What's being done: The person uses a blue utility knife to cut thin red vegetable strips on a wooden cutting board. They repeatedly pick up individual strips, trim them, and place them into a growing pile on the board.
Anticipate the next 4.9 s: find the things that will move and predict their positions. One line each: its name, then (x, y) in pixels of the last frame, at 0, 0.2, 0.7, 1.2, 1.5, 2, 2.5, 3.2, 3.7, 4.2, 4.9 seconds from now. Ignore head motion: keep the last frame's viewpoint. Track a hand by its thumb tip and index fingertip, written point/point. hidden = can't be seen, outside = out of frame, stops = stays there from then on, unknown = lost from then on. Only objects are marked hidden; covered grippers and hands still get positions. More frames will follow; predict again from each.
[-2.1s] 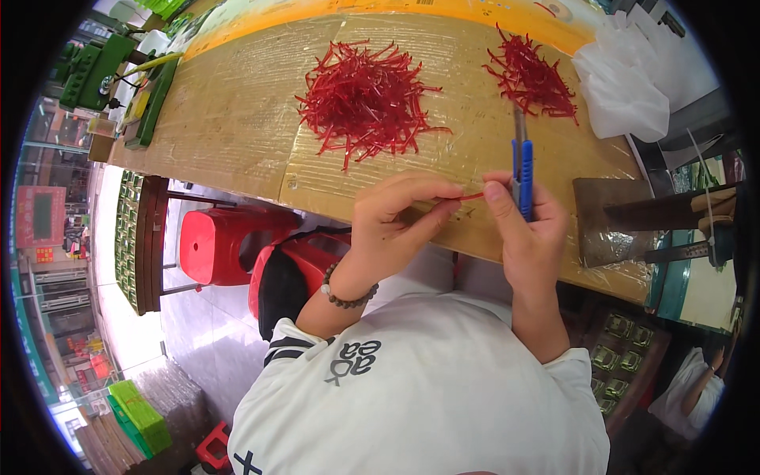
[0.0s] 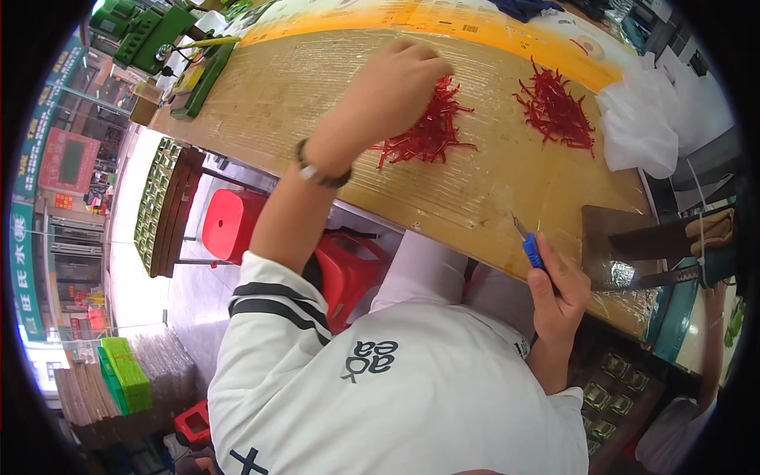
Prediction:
blue utility knife: (533, 252) (525, 252) (520, 252) (509, 236) (505, 236) (503, 235) (529, 236) (524, 231) (516, 236) stops
thin red strip: hidden hidden hidden (496, 195) (491, 194) (486, 187) (507, 167) hidden hidden hidden hidden
thin red strip: hidden hidden hidden hidden hidden hidden hidden hidden hidden (375, 47) (498, 197)
left hand: (431, 81)/(443, 70) (405, 104)/(414, 95) (378, 94)/(383, 84) (476, 205)/(476, 197) (468, 206)/(470, 197) (470, 203)/(464, 203) (491, 165)/(487, 159) (370, 70)/(366, 69) (382, 74)/(376, 70) (380, 58)/(373, 55) (471, 199)/(476, 191)
right hand: (525, 270)/(539, 233) (517, 269)/(532, 234) (512, 269)/(527, 234) (507, 255)/(516, 223) (506, 260)/(513, 225) (508, 254)/(514, 218) (519, 255)/(535, 220) (518, 251)/(530, 216) (511, 255)/(524, 220) (503, 257)/(518, 223) (512, 259)/(523, 224)

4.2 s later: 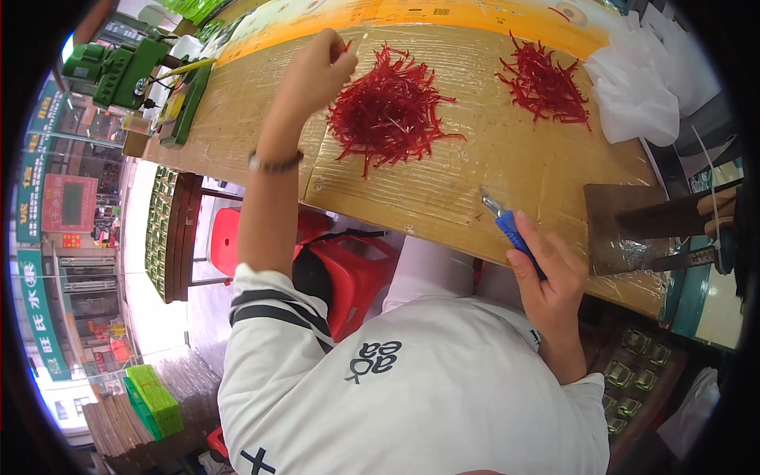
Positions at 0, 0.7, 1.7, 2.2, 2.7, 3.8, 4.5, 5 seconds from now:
blue utility knife: (511, 230) (514, 232) (512, 219) (505, 225) (518, 212) (515, 219) (536, 227) (515, 229)
thin red strip: (347, 47) (493, 188) (483, 182) (483, 180) (478, 178) hidden hidden hidden
thin red strip: hidden hidden hidden hidden hidden hidden (469, 145) (485, 179)
left hand: (354, 58)/(347, 56) (465, 194)/(470, 185) (466, 194)/(464, 191) (461, 196)/(460, 191) (462, 198)/(458, 192) (367, 57)/(365, 58) (447, 166)/(445, 164) (467, 200)/(459, 199)
right hand: (506, 251)/(518, 214) (515, 252)/(523, 214) (510, 244)/(514, 208) (509, 249)/(512, 213) (516, 240)/(523, 201) (511, 240)/(521, 206) (529, 249)/(540, 210) (516, 251)/(521, 215)

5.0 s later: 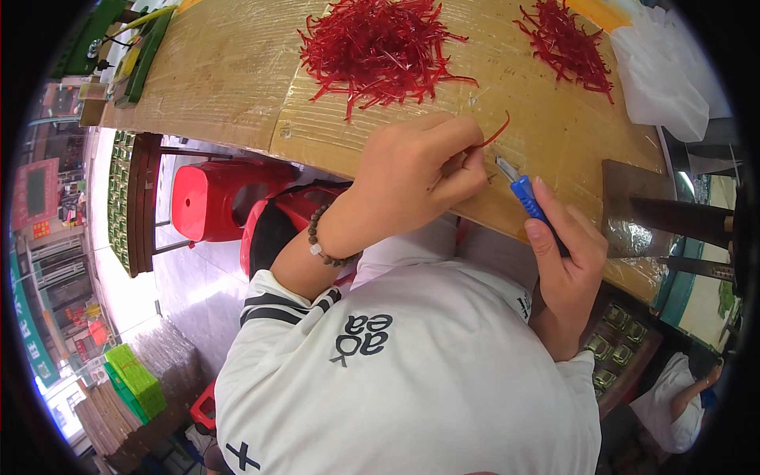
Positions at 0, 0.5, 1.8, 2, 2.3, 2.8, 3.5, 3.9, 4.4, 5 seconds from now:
blue utility knife: (526, 196) (511, 195) (504, 195) (505, 195) (505, 196) (519, 198) (522, 193) (526, 179) (515, 185) (509, 185)
thin red strip: hidden hidden hidden hidden hidden (445, 98) (499, 134) (487, 144) (506, 101) hidden
left hand: (471, 156)/(462, 153) (457, 172)/(452, 169) (403, 30)/(409, 18) (403, 1)/outside outside (426, 110)/(424, 97) (473, 147)/(471, 142) (465, 156)/(458, 154) (479, 105)/(480, 98) (433, 81)/(422, 81)
right hand: (525, 220)/(534, 180) (518, 220)/(523, 181) (505, 223)/(515, 184) (506, 222)/(517, 184) (505, 225)/(517, 184) (514, 225)/(530, 185) (526, 218)/(536, 179) (520, 213)/(531, 174) (517, 212)/(528, 176) (506, 212)/(521, 175)

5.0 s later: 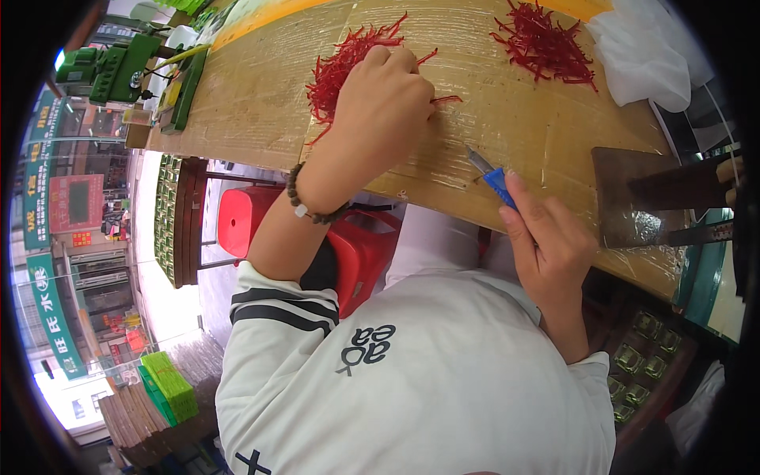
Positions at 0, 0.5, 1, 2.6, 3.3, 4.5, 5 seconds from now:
blue utility knife: (499, 185) (488, 185) (479, 219) (496, 186) (492, 188) (506, 188) (517, 173)
thin red strip: hidden hidden (462, 150) (471, 31) hidden hidden hidden
left hand: (428, 102)/(419, 103) (421, 104)/(414, 100) (444, 155)/(441, 146) (457, 79)/(460, 64) (432, 102)/(427, 98) (460, 157)/(463, 146) (451, 157)/(458, 148)
right hand: (502, 212)/(507, 174) (498, 216)/(498, 180) (488, 234)/(482, 211) (501, 213)/(504, 174) (499, 218)/(500, 177) (508, 217)/(511, 174) (514, 208)/(518, 166)

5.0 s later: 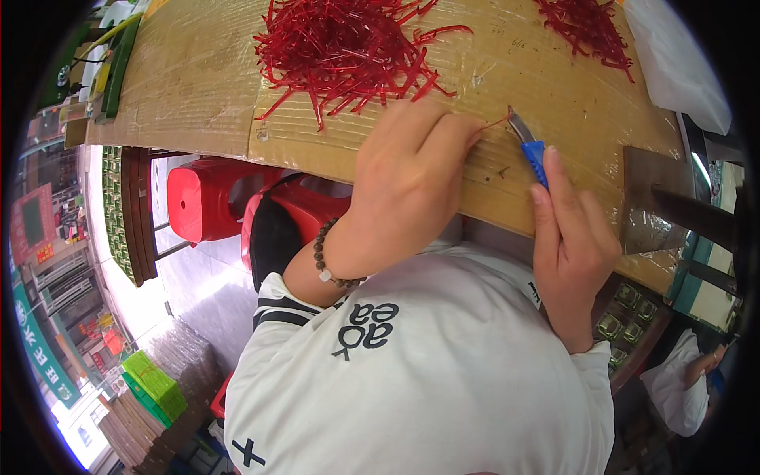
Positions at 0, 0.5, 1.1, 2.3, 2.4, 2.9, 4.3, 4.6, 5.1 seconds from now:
blue utility knife: (537, 159) (527, 168) (519, 176) (517, 158) (518, 161) (505, 172) (521, 181) (522, 177) (523, 175)
thin red strip: hidden hidden (452, 10) (487, 117) (482, 117) hidden hidden hidden hidden
left hand: (457, 133)/(471, 123) outside (423, 15)/outside (466, 132)/(458, 136) (463, 132)/(453, 131) outside (464, 130)/(461, 108) (469, 135)/(464, 106) (476, 137)/(477, 122)
right hand: (528, 198)/(543, 152) (531, 198)/(544, 159) (515, 208)/(533, 164) (525, 197)/(528, 154) (523, 197)/(529, 152) (509, 208)/(519, 163) (524, 212)/(535, 171) (526, 209)/(536, 170) (535, 205)/(539, 162)

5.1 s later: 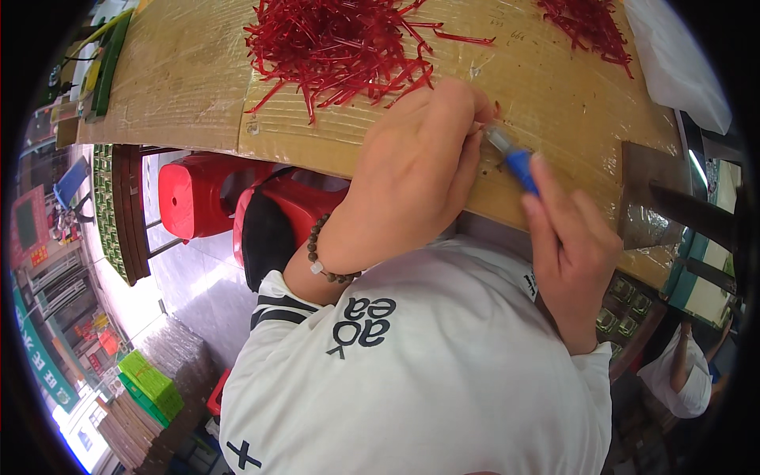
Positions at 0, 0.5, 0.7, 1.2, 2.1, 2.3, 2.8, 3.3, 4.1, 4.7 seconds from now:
blue utility knife: (521, 167) (519, 163) (516, 168) (509, 168) (515, 167) (515, 168) (530, 154) (525, 186) stops
thin red strip: (464, 38) (464, 38) (464, 38) (464, 38) (495, 107) (494, 108) (485, 109) (501, 88) (529, 55) (529, 55)
left hand: (475, 128)/(476, 113) (447, 79)/(459, 56) (527, 9)/outside (435, 47)/(429, 33) (466, 126)/(461, 113) (461, 123)/(459, 113) (466, 131)/(459, 123) outside outside outside
right hand: (533, 198)/(538, 155) (518, 197)/(534, 156) (514, 200)/(531, 158) (510, 204)/(526, 160) (510, 200)/(528, 156) (509, 203)/(527, 156) (519, 192)/(539, 146) (515, 217)/(540, 172) stops

